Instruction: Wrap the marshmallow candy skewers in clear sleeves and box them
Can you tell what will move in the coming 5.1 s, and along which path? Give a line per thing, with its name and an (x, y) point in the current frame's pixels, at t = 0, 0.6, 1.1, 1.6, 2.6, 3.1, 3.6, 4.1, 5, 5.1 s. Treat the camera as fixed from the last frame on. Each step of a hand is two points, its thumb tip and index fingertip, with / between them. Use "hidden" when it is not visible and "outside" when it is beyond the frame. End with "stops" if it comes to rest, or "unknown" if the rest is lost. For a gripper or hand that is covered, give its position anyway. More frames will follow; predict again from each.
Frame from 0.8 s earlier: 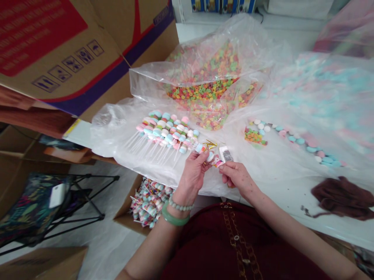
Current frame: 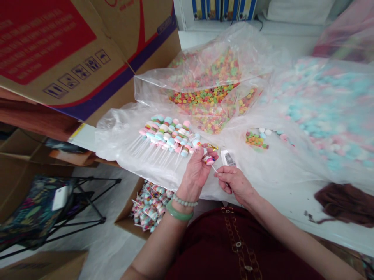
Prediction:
marshmallow skewer in printed clear sleeve: (204, 153) (204, 156) (210, 147) (210, 153) (201, 163) (194, 173) (194, 166) (193, 171) (191, 161) (193, 159)
left hand: (203, 146)/(206, 146) (202, 148)/(204, 148) (214, 159)/(211, 160) (216, 168)/(217, 173) (211, 171)/(213, 173) (205, 175)/(215, 166) (204, 168)/(210, 173) (207, 176)/(212, 169) (190, 171)/(190, 181) (191, 171)/(190, 179)
right hand: (216, 173)/(215, 176) (213, 172)/(214, 177) (220, 167)/(219, 171) (220, 168)/(217, 172) (214, 183)/(207, 177) (210, 177)/(208, 188) (206, 177)/(206, 185) (206, 180)/(203, 186) (226, 148)/(224, 149) (226, 147)/(224, 148)

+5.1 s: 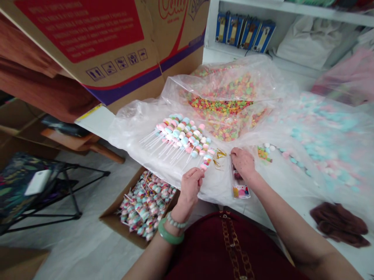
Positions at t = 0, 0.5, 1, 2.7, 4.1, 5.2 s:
marshmallow skewer in printed clear sleeve: (207, 159) (209, 159) (210, 159) (233, 202) (162, 212) hidden
left hand: (204, 170)/(202, 178) (209, 170)/(208, 176) (207, 172)/(206, 177) (217, 206)/(214, 211) (167, 215)/(165, 216) (220, 180)/(223, 179)
right hand: (235, 154)/(233, 156) (232, 154)/(229, 156) (230, 154)/(227, 157) (217, 210)/(215, 205) (204, 195)/(204, 200) (222, 176)/(222, 180)

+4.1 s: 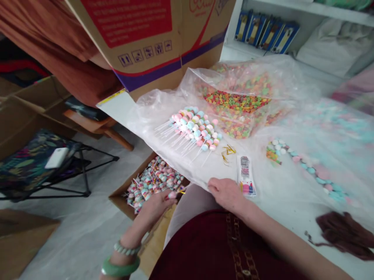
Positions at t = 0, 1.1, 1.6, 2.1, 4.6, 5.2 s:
pastel marshmallow skewer: hidden hidden hidden (220, 146) hidden (216, 164)
printed clear sleeve: hidden (228, 172) (208, 175) (188, 178) (174, 171) (187, 156)
left hand: (174, 200)/(172, 201) (231, 172)/(233, 172) unknown
right hand: (212, 185)/(212, 190) (233, 169)/(232, 173) unknown

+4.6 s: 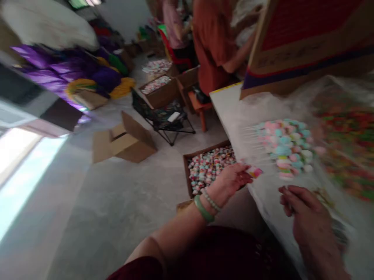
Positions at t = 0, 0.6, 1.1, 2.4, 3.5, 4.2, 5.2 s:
pastel marshmallow skewer: hidden (307, 197) (314, 202) (325, 206) (305, 203) (300, 202) (306, 204)
printed clear sleeve: (248, 169) (271, 165) (269, 161) (293, 171) (296, 172) (293, 171) (299, 176)
left hand: (246, 165)/(249, 167) (272, 166)/(276, 167) (267, 163)/(270, 163) (285, 172)/(293, 177) (302, 185)/(302, 189) (305, 184)/(299, 192) (307, 188)/(305, 183)

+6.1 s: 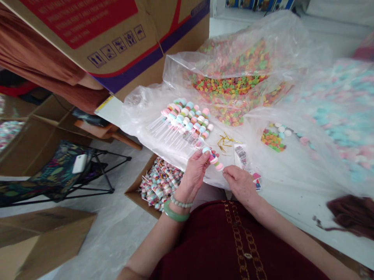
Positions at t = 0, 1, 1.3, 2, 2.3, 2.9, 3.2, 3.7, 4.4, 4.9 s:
pastel marshmallow skewer: (213, 159) (208, 159) (210, 158) (210, 160) (211, 161) (208, 160) (203, 164) (208, 163) (207, 155) (200, 152)
printed clear sleeve: (200, 145) (191, 144) (192, 145) (195, 143) (199, 144) (193, 147) (187, 146) (188, 150) (193, 142) (187, 141)
left hand: (211, 152)/(211, 151) (200, 145)/(202, 144) (202, 146)/(205, 146) (204, 146)/(207, 147) (209, 147)/(212, 148) (205, 149)/(209, 151) (195, 148)/(202, 146) (202, 147)/(203, 147) (202, 141)/(206, 140) (196, 136)/(198, 137)
right hand: (225, 173)/(224, 178) (222, 175)/(222, 173) (224, 173)/(227, 175) (223, 175)/(224, 180) (221, 178)/(223, 182) (223, 175)/(222, 182) (217, 184)/(214, 187) (230, 178)/(227, 186) (219, 172)/(219, 177) (217, 170)/(217, 175)

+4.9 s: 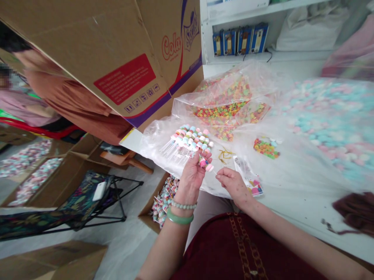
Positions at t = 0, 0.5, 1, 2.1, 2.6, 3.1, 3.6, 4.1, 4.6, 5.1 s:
pastel marshmallow skewer: (203, 163) (206, 163) (210, 158) (209, 165) (208, 165) (211, 163) (210, 160) (204, 161) (208, 159) (215, 158)
printed clear sleeve: (192, 156) (196, 156) (203, 152) (203, 159) (205, 162) (210, 161) (209, 159) (204, 160) (207, 159) (215, 158)
left hand: (199, 151)/(200, 152) (205, 156)/(204, 154) (211, 162)/(206, 164) (202, 156)/(210, 157) (207, 156)/(208, 156) (212, 157)/(215, 159) (209, 155)/(215, 158) (197, 152)/(201, 151) (201, 152)/(206, 151) (208, 153)/(216, 156)
right hand: (218, 177)/(218, 182) (221, 177)/(220, 178) (222, 173)/(222, 176) (222, 177)/(220, 173) (224, 180)/(214, 172) (225, 178)/(216, 169) (220, 172)/(218, 175) (221, 176)/(219, 180) (223, 173)/(221, 174) (225, 170)/(224, 172)

